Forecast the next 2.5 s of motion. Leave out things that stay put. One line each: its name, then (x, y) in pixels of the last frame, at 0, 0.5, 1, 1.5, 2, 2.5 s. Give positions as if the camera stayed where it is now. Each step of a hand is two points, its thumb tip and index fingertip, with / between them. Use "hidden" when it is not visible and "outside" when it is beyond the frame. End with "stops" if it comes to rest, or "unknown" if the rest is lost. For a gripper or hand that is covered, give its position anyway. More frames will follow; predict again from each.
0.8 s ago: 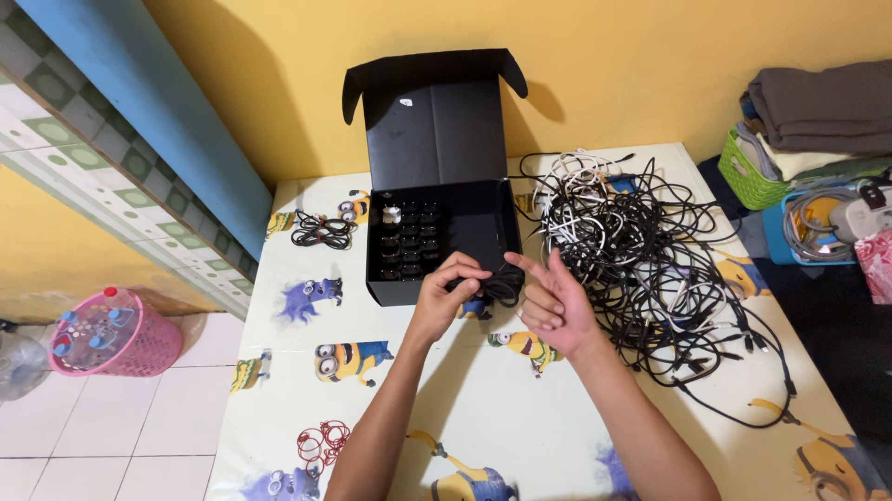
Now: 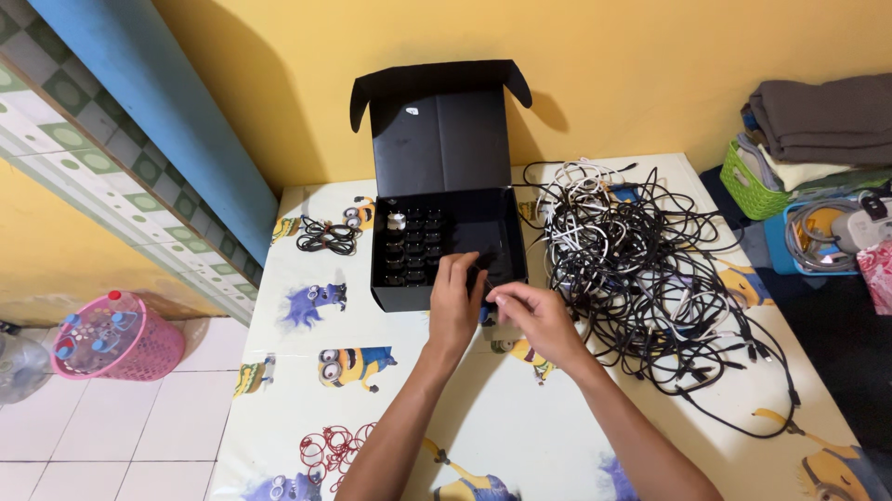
red rubber band: hidden (494, 282) (494, 272) (494, 277) (494, 282) (471, 275)
left hand: (483, 273)/(472, 254) (476, 270)/(473, 261) (478, 280)/(479, 268) (483, 287)/(481, 277) (485, 288)/(477, 282) (454, 283)/(453, 263)
right hand: (500, 296)/(488, 298) (507, 288)/(516, 292) (491, 301)/(506, 247) (491, 306)/(495, 264) (508, 287)/(501, 266) (499, 271)/(494, 256)

